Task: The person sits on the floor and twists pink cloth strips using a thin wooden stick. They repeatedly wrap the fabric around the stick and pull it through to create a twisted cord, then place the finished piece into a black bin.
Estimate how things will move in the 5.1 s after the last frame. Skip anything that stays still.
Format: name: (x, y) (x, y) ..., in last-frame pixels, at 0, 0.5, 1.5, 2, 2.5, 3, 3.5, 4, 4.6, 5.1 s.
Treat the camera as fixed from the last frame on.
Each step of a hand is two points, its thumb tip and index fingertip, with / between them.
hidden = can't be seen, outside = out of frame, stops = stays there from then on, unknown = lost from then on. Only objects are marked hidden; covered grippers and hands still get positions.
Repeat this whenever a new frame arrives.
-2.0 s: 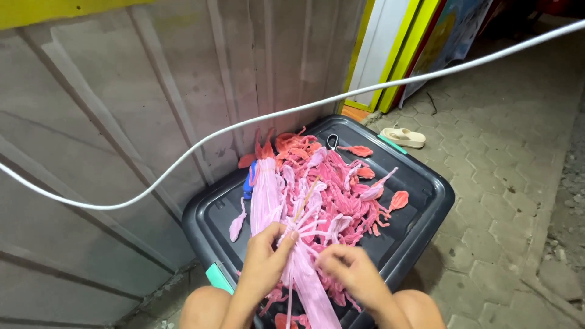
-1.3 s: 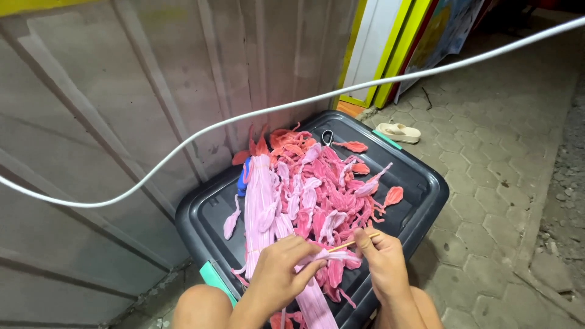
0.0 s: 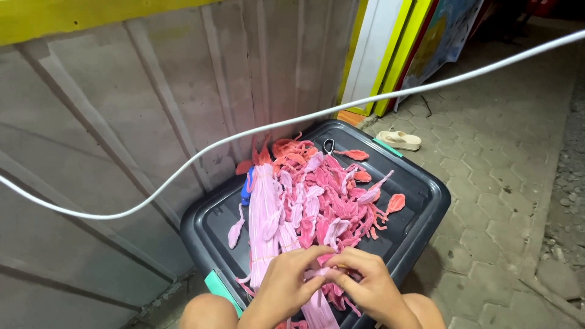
light pink pipe-cleaner bunch: (320, 271) (318, 260) (291, 227) (298, 233) (315, 251) (318, 248) (316, 246) (310, 241) (311, 243) (312, 246)
left hand: (329, 275)/(333, 254) (325, 263)/(324, 268) (286, 228)/(288, 231) (303, 235)/(299, 234) (320, 251)/(314, 252) (319, 246)/(320, 249) (316, 243)/(313, 252) (311, 238)/(308, 248) (311, 240)/(311, 253) (313, 245)/(306, 258)
right hand: (327, 270)/(325, 268) (333, 262)/(336, 262) (356, 241)/(357, 238) (304, 282)/(305, 251) (323, 260)/(324, 257) (329, 256)/(328, 250) (330, 257)/(332, 258) (324, 263)/(327, 268) stops

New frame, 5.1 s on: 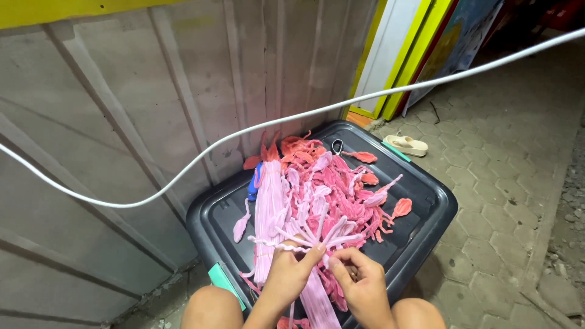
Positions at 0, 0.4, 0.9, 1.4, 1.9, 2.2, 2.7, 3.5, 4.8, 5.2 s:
light pink pipe-cleaner bunch: (321, 247) (316, 244) (321, 245) (297, 231) (312, 240) (309, 239) (317, 241) (322, 243) (318, 241) (318, 240)
thin wooden stick: (354, 272) (349, 274) (350, 275) (351, 273) (348, 272) (346, 272) hidden hidden (352, 282) (350, 284)
left hand: (323, 245)/(315, 258) (319, 241)/(315, 253) (323, 243)/(319, 254) (303, 230)/(300, 243) (314, 237)/(311, 251) (310, 234)/(306, 251) (316, 237)/(316, 248) (322, 244)/(325, 254) (319, 241)/(321, 249) (317, 238)/(317, 250)
right hand: (332, 260)/(331, 266) (325, 263)/(329, 273) (328, 262)/(328, 267) (328, 263)/(328, 265) (326, 262)/(327, 265) (325, 263)/(325, 263) (331, 261)/(328, 256) (332, 263)/(326, 263) (341, 257)/(341, 254) (335, 259)/(333, 256)

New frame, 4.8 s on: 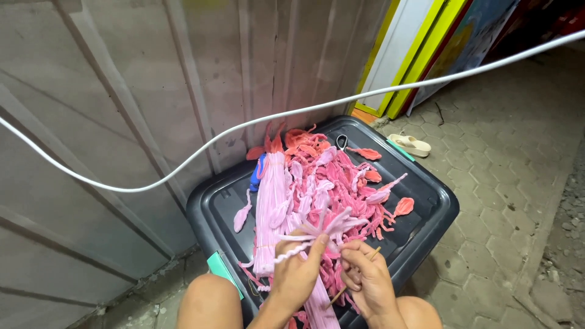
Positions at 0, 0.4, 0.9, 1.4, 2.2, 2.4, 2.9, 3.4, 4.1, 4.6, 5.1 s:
light pink pipe-cleaner bunch: (323, 236) (322, 235) (324, 236) (328, 241) (327, 240) (323, 240) (321, 236) (283, 218) (294, 224) (295, 224) (278, 225)
thin wooden stick: (353, 278) (352, 280) (356, 272) (354, 275) (351, 281) hidden hidden hidden hidden hidden (397, 252)
left hand: (324, 236)/(324, 244) (321, 232)/(321, 245) (324, 239)/(328, 245) (329, 240)/(330, 251) (330, 237)/(332, 250) (326, 237)/(322, 250) (322, 235)/(319, 282) (281, 215)/(284, 223) (294, 219)/(297, 226) (294, 219)/(298, 225) (281, 223)/(280, 226)
right hand: (344, 253)/(343, 250) (338, 255)/(336, 251) (333, 259)/(333, 252) (338, 256)/(338, 256) (342, 259)/(336, 253) (343, 254)/(341, 252) (373, 237)/(369, 235) (375, 236)/(366, 237) (342, 249)/(341, 251) (353, 244)/(349, 241) (420, 230)/(420, 234)

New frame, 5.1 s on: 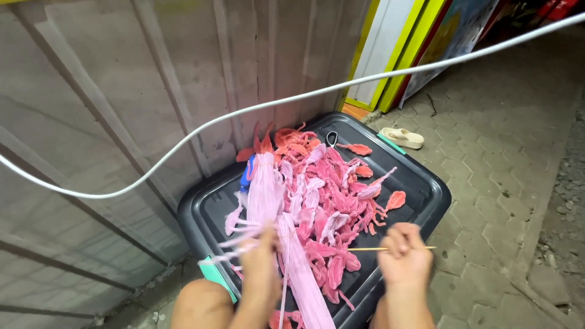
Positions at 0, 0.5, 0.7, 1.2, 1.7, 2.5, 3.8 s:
light pink pipe-cleaner bunch: (268, 228) (280, 226) (284, 228) (286, 230) (290, 235) (315, 244) (335, 245)
left hand: (271, 226)/(270, 230) (278, 224)/(283, 231) (283, 224)/(290, 234) (288, 227)/(290, 236) (291, 231)/(288, 243) (319, 242)/(307, 267) (328, 260)/(334, 257)
right hand: (411, 225)/(411, 229) (351, 238)/(347, 232) (354, 240)/(350, 233) (359, 237)/(350, 239) (350, 241)/(346, 243) (383, 228)/(382, 227) (342, 235)/(341, 246)

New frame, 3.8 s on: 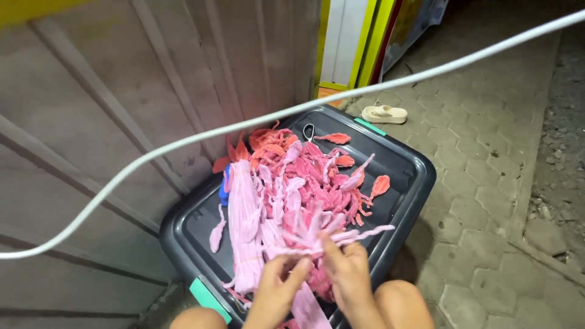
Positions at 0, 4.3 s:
light pink pipe-cleaner bunch: (315, 249) (297, 196)
left hand: (309, 265)/(316, 261) (324, 143)/(399, 128)
right hand: (322, 238)/(321, 250) (306, 160)/(294, 149)

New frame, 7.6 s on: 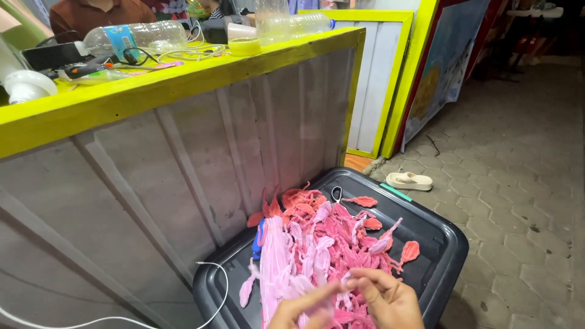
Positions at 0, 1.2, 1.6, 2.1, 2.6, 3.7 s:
light pink pipe-cleaner bunch: (324, 291) (313, 288) (317, 295) (316, 297) (313, 311) (317, 308)
left hand: (319, 301)/(332, 273) (318, 294)/(314, 271) (322, 299)/(321, 273) (314, 294)/(320, 273) (295, 290)/(332, 292) (320, 302)/(310, 300)
right hand: (357, 282)/(349, 274) (326, 302)/(325, 291) (325, 307)/(326, 303) (323, 312)/(322, 302) (321, 319)/outside (323, 321)/outside

